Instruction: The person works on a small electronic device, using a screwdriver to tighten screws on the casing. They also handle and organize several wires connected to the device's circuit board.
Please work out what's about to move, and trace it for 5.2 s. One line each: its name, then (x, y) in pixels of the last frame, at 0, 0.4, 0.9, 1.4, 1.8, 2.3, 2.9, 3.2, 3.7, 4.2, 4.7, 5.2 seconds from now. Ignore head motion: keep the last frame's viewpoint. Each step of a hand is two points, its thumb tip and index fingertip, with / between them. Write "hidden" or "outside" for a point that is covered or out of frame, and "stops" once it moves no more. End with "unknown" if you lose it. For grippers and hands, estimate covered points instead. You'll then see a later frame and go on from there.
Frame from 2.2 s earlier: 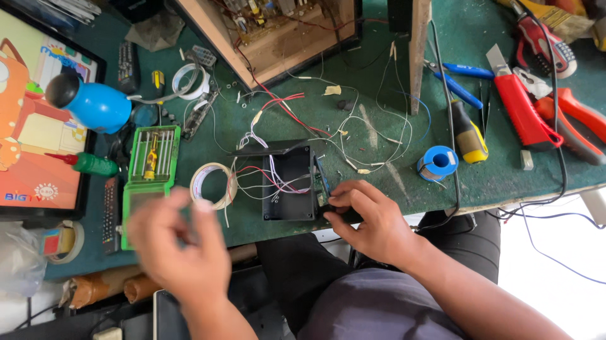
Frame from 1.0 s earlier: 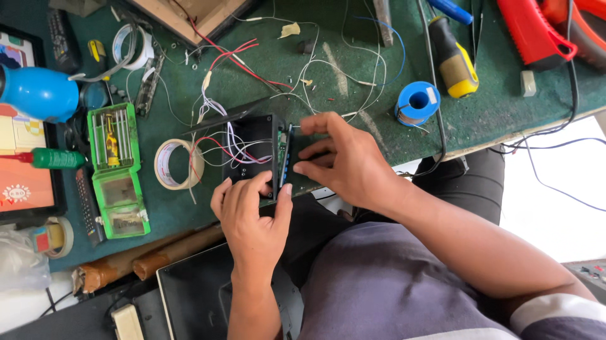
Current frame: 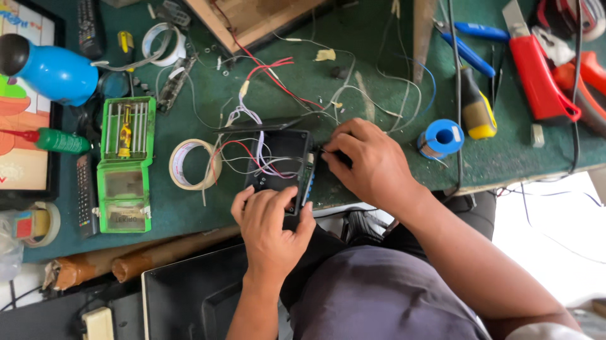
left hand: (307, 202)/(297, 189) (309, 203)/(294, 188) (302, 199)/(293, 187) (293, 199)/(289, 189) (296, 199)/(292, 193) (286, 210)/(285, 201) (285, 213)/(278, 203) (288, 212)/(280, 202) (276, 209)/(276, 209) (294, 203)/(275, 182) (306, 179)/(292, 169) (309, 172)/(308, 170)
right hand: (327, 153)/(331, 150) (321, 151)/(325, 150) (318, 148)/(320, 147) (314, 148)/(314, 146) (317, 147)/(323, 147) (316, 154)/(317, 155) (319, 156)/(320, 150) (318, 151)/(321, 154) (319, 158)/(322, 159) (315, 168)/(323, 168) (324, 168)/(327, 164) (322, 164)/(327, 161)

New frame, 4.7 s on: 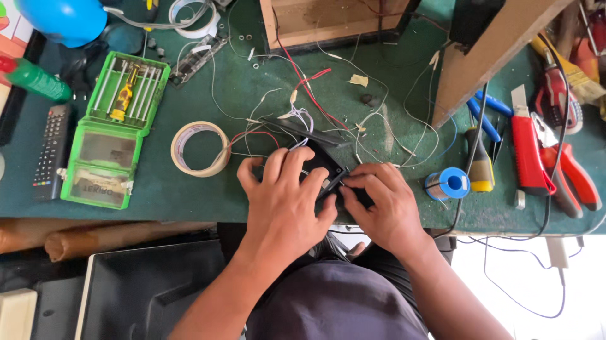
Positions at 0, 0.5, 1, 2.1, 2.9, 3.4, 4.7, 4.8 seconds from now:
black plastic device casing with circuit board and wires: (308, 172) (308, 171) (315, 165) (306, 191) (300, 179) (303, 181) (325, 192) (325, 191)
left hand: (329, 194)/(320, 181) (331, 187)/(331, 185) (332, 187)/(330, 189) (296, 218)/(259, 180) (302, 211)/(258, 165) (308, 221)/(260, 168) (326, 219)/(283, 179) (325, 214)/(282, 180)
right hand: (344, 187)/(348, 183) (347, 182)/(351, 181) (349, 183)/(358, 178) (347, 199)/(351, 190) (346, 193)/(351, 171) (350, 189)/(352, 161) (361, 180)/(364, 178) (361, 179)/(364, 177)

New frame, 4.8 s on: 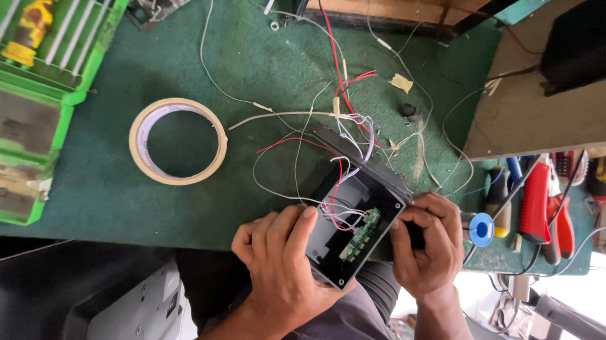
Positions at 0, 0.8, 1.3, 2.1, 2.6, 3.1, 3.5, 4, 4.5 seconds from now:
black plastic device casing with circuit board and wires: (355, 227) (362, 225) (358, 228) (318, 172) (357, 203) (415, 175) (443, 114) (443, 151) (371, 237)
roll of beige masking tape: (178, 142) (178, 142) (178, 142) (178, 142) (178, 142) (183, 140) (93, 101) (158, 139) (177, 159)
left hand: (352, 256)/(310, 212) (345, 254)/(312, 213) (362, 266)/(314, 210) (319, 222)/(268, 148) (336, 242)/(298, 154) (203, 208)/(201, 162) (101, 187)/(83, 174) (172, 192)/(165, 174) (368, 292)/(318, 221)
right hand: (399, 217)/(402, 215) (404, 216)/(404, 218) (405, 217)/(403, 220) (438, 249)/(431, 246) (394, 222)/(413, 196) (434, 205)/(479, 155) (467, 168)/(532, 108) (459, 193)/(528, 130) (400, 244)/(413, 245)

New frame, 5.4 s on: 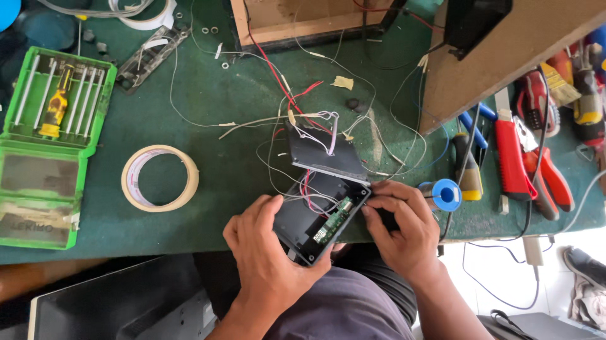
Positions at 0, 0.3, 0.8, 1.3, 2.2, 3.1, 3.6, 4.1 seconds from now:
left hand: (337, 247)/(276, 199) (327, 242)/(276, 202) (327, 238)/(281, 203) (324, 234)/(279, 201) (324, 242)/(277, 199) (325, 239)/(276, 197) (327, 238)/(275, 196) (335, 240)/(274, 196)
right hand: (368, 205)/(370, 203) (368, 199)/(368, 202) (372, 194)/(370, 203) (358, 202)/(368, 193) (362, 201)/(369, 191) (366, 198)/(370, 198) (370, 196)/(368, 199) (366, 218)/(369, 188)

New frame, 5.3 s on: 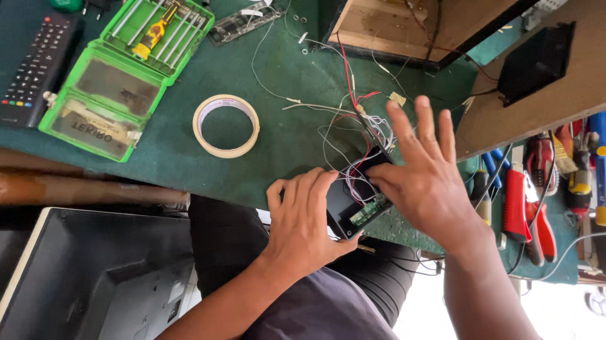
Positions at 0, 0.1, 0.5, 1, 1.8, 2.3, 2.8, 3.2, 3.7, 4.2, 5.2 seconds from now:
black plastic device casing with circuit board and wires: (360, 196) (360, 195) (359, 199) (365, 194) (370, 194) stops
long screwdriver with black and yellow handle: (481, 196) (481, 196) (481, 196) (481, 196) (481, 196) (481, 196) (479, 198) (497, 211) (592, 312) (472, 332) (451, 309)
left hand: (357, 233)/(333, 174) (358, 234)/(333, 174) (358, 236)/(334, 176) (365, 233)/(333, 174) (437, 280)/(436, 273) (355, 249)/(361, 251) (387, 201)/(385, 199) (395, 197)/(392, 198) (408, 196)/(409, 197) (407, 190)/(406, 200) (399, 178)/(400, 183)
right hand: (369, 181)/(373, 177) (367, 179)/(371, 179) (365, 174)/(375, 178) (410, 183)/(413, 181) (431, 284)/(429, 274) (564, 244)/(551, 244) (496, 220)/(501, 211) (520, 235)/(499, 221) outside/(585, 308) (490, 322)/(467, 311) (444, 302)/(440, 288)

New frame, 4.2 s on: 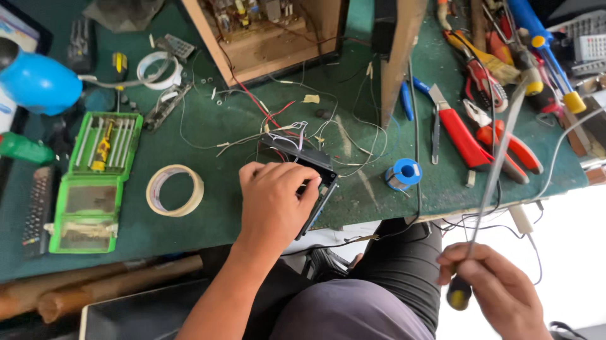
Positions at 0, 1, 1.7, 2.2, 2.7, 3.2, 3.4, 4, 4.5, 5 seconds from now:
long screwdriver with black and yellow handle: (464, 279) (436, 264) (439, 270) (441, 270) (455, 264) (450, 256) (446, 253) (445, 260) (448, 268) (461, 275)
left hand: (312, 176)/(314, 186) (305, 169)/(305, 173) (309, 171)/(304, 180) (309, 172)/(301, 183) (307, 176)/(309, 187) (315, 177)/(315, 184) (321, 177)/(318, 185) (319, 177)/(315, 189) (314, 184)/(309, 196) (314, 183)/(305, 193)
right hand: (465, 263)/(444, 260) (421, 260)/(414, 247) (423, 267)/(416, 254) (423, 265)/(417, 253) (430, 256)/(438, 247) (435, 251)/(428, 237) (432, 249)/(425, 237) (428, 258)/(423, 246) (429, 261)/(423, 251) (452, 288)/(438, 269)

